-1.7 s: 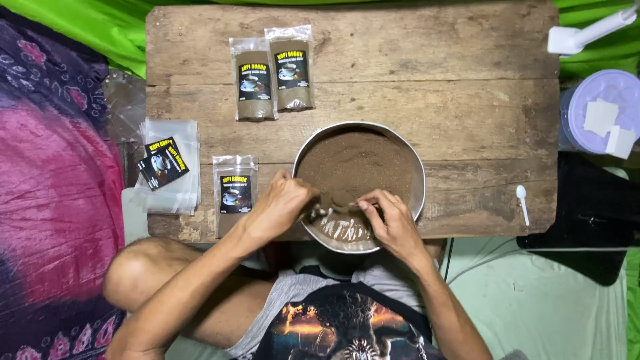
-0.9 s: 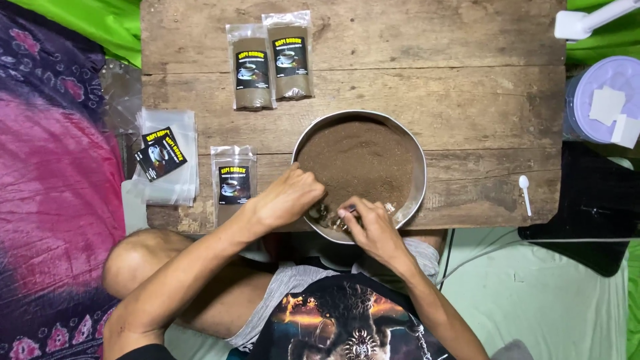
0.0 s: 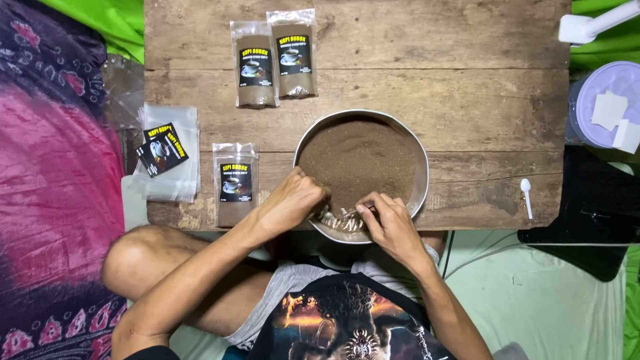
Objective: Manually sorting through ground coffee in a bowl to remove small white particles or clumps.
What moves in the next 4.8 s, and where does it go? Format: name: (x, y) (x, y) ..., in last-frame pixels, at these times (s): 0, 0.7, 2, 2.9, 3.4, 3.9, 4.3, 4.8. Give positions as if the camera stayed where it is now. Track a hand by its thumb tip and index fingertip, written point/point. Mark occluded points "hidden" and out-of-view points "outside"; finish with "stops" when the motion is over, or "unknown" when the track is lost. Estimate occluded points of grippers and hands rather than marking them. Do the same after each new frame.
small metal spoon: (322, 210) (330, 207) (364, 208) (386, 200) (390, 187) (383, 198) (368, 188) (332, 175)
small metal spoon: (349, 212) (374, 213) (397, 193) (393, 185) (405, 177) (394, 188) (391, 193) (374, 180)
left hand: (323, 203)/(318, 207) (327, 207)/(323, 208) (365, 210)/(357, 211) (385, 197)/(377, 202) (383, 189)/(372, 198) (383, 201)/(373, 205) (360, 192)/(353, 196) (320, 186)/(317, 190)
right hand: (362, 212)/(361, 207) (379, 210)/(379, 204) (401, 198)/(402, 195) (399, 181)/(402, 181) (414, 174)/(420, 175) (402, 185)/(408, 191) (403, 179)/(403, 183) (387, 182)/(377, 177)

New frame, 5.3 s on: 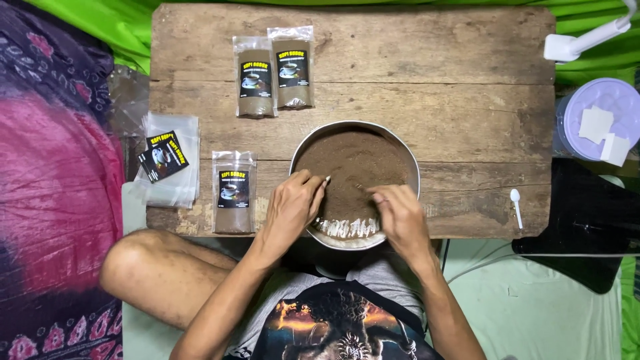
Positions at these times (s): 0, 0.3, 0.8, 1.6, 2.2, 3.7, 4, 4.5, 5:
small metal spoon: (326, 181) (325, 186) (320, 170) (328, 190) (318, 197) (325, 188) (334, 190) (327, 182) (322, 182)
small metal spoon: (362, 188) (365, 173) (388, 178) (373, 199) (380, 196) (364, 197) (365, 193) (355, 180) (372, 171)
left hand: (322, 184)/(322, 187) (318, 189)/(317, 189) (311, 176)/(315, 171) (326, 201)/(329, 197) (312, 207)/(312, 208) (319, 188)/(324, 173) (334, 194)/(336, 190) (324, 189)/(328, 184) (317, 189)/(320, 184)
right hand: (378, 197)/(369, 194) (386, 177)/(375, 175) (403, 188)/(398, 186) (380, 204)/(374, 205) (393, 205)/(389, 205) (374, 205)/(372, 206) (369, 208)/(366, 206) (368, 190)/(362, 189) (388, 183)/(382, 180)

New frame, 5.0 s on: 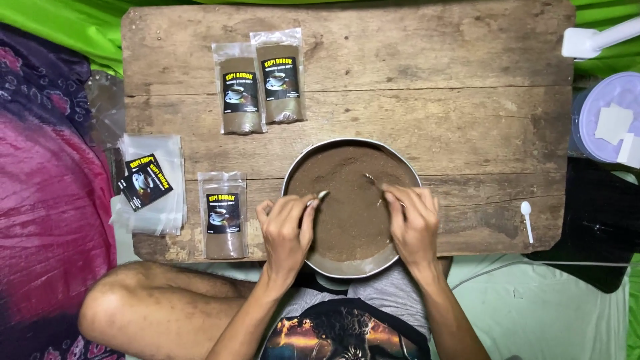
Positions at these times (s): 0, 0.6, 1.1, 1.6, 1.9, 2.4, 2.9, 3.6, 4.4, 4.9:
small metal spoon: (319, 197) (326, 214) (317, 218) (332, 206) (345, 202) (347, 191) (323, 193) (314, 228) (345, 233) (360, 204)
small metal spoon: (373, 181) (362, 215) (347, 222) (358, 200) (371, 201) (371, 195) (339, 190) (343, 230) (376, 217) (385, 207)
left hand: (314, 204)/(317, 199) (324, 219)/(326, 214) (315, 223)/(318, 221) (332, 206)/(331, 207) (343, 202)/(342, 205) (344, 195)/(344, 195) (322, 194)/(321, 195) (313, 224)/(313, 224) (342, 230)/(339, 235) (356, 207)/(353, 211)
right hand: (390, 195)/(384, 190) (375, 222)/(370, 221) (356, 232)/(357, 232) (365, 208)/(364, 206) (376, 206)/(376, 203) (379, 203)/(378, 201) (347, 195)/(347, 194) (345, 239)/(346, 236) (380, 225)/(381, 222) (386, 210)/(387, 208)

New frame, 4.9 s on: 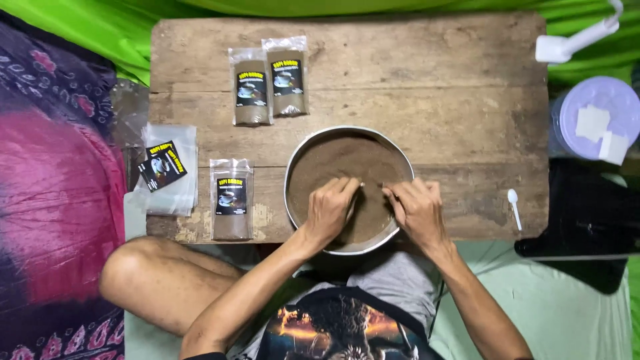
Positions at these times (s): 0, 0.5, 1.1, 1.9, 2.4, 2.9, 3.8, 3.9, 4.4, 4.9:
small metal spoon: (360, 186) (362, 174) (336, 156) (330, 168) (327, 182) (328, 203) (338, 219) (341, 217) (332, 225) (330, 218)
small metal spoon: (383, 188) (384, 163) (349, 146) (335, 152) (335, 182) (337, 204) (352, 215) (356, 216) (350, 222) (350, 216)
left hand: (356, 188)/(354, 193) (359, 176)/(357, 179) (331, 159)/(331, 162) (320, 169)/(320, 169) (322, 186)/(323, 188) (323, 206)/(321, 209) (329, 215)/(329, 221) (333, 216)/(330, 220) (327, 211)/(325, 214) (325, 221)/(323, 222)
right hand: (384, 190)/(384, 190) (388, 170)/(386, 167) (357, 151)/(351, 147) (344, 167)/(340, 153) (342, 186)/(340, 186) (344, 212)/(344, 209) (366, 222)/(364, 220) (367, 228)/(362, 218) stops

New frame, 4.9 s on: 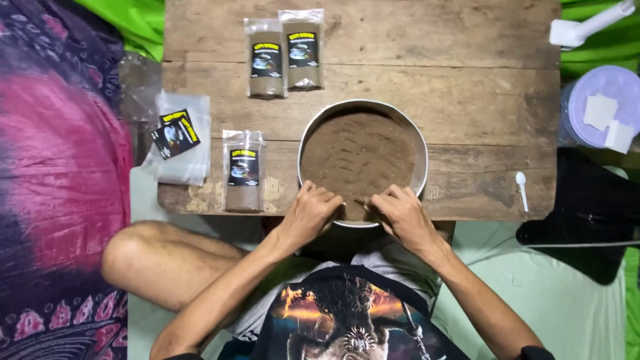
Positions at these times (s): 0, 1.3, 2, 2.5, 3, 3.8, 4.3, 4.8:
small metal spoon: (343, 204) (343, 148) (339, 139) (344, 134) (339, 139) (339, 178) (334, 195) (334, 206)
small metal spoon: (363, 203) (361, 151) (359, 144) (364, 142) (363, 144) (357, 188) (360, 195) (356, 198)
left hand: (338, 207)/(336, 208) (340, 148)/(338, 154) (333, 141)/(332, 145) (335, 143)/(335, 147) (332, 142)/(332, 146) (333, 183)/(332, 185) (323, 198)/(326, 200) (325, 210)/(327, 209)
right hand: (379, 217)/(373, 209) (372, 158)/(367, 148) (372, 150)/(367, 146) (373, 149)/(368, 145) (371, 154)/(368, 150) (371, 193)/(366, 191) (369, 204)/(368, 204) (368, 214)/(365, 207)

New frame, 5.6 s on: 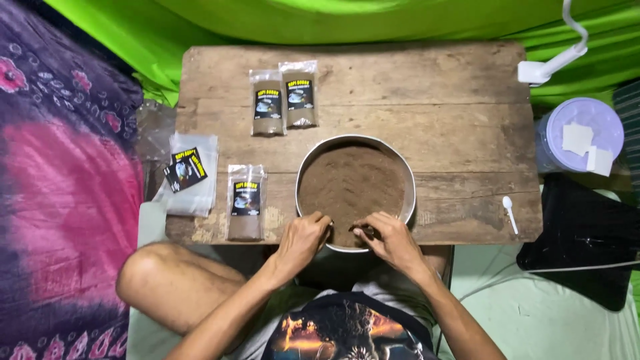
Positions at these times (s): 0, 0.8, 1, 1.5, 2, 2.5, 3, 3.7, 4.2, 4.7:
small metal spoon: (329, 226) (329, 219) (330, 217) (321, 205) (317, 208) (324, 221) (327, 227) (337, 222) (328, 217) (317, 197)
small metal spoon: (357, 229) (348, 220) (347, 227) (336, 227) (341, 214) (355, 221) (353, 240) (369, 230) (348, 234) (364, 212)
left hand: (327, 229)/(323, 231) (329, 223)/(325, 225) (330, 222)/(327, 222) (319, 209)/(322, 202) (315, 205)/(317, 185) (323, 221)/(327, 217) (324, 232)/(328, 228) (334, 222)/(333, 221) (314, 222)/(322, 214) (312, 200)/(316, 198)
right hand: (358, 234)/(358, 232) (363, 228)/(355, 218) (358, 233)/(352, 226) (351, 230)/(346, 225) (355, 219)/(353, 216) (367, 224)/(367, 224) (371, 234)/(372, 232) (386, 229)/(384, 225) (364, 232)/(363, 229) (381, 210)/(381, 208)

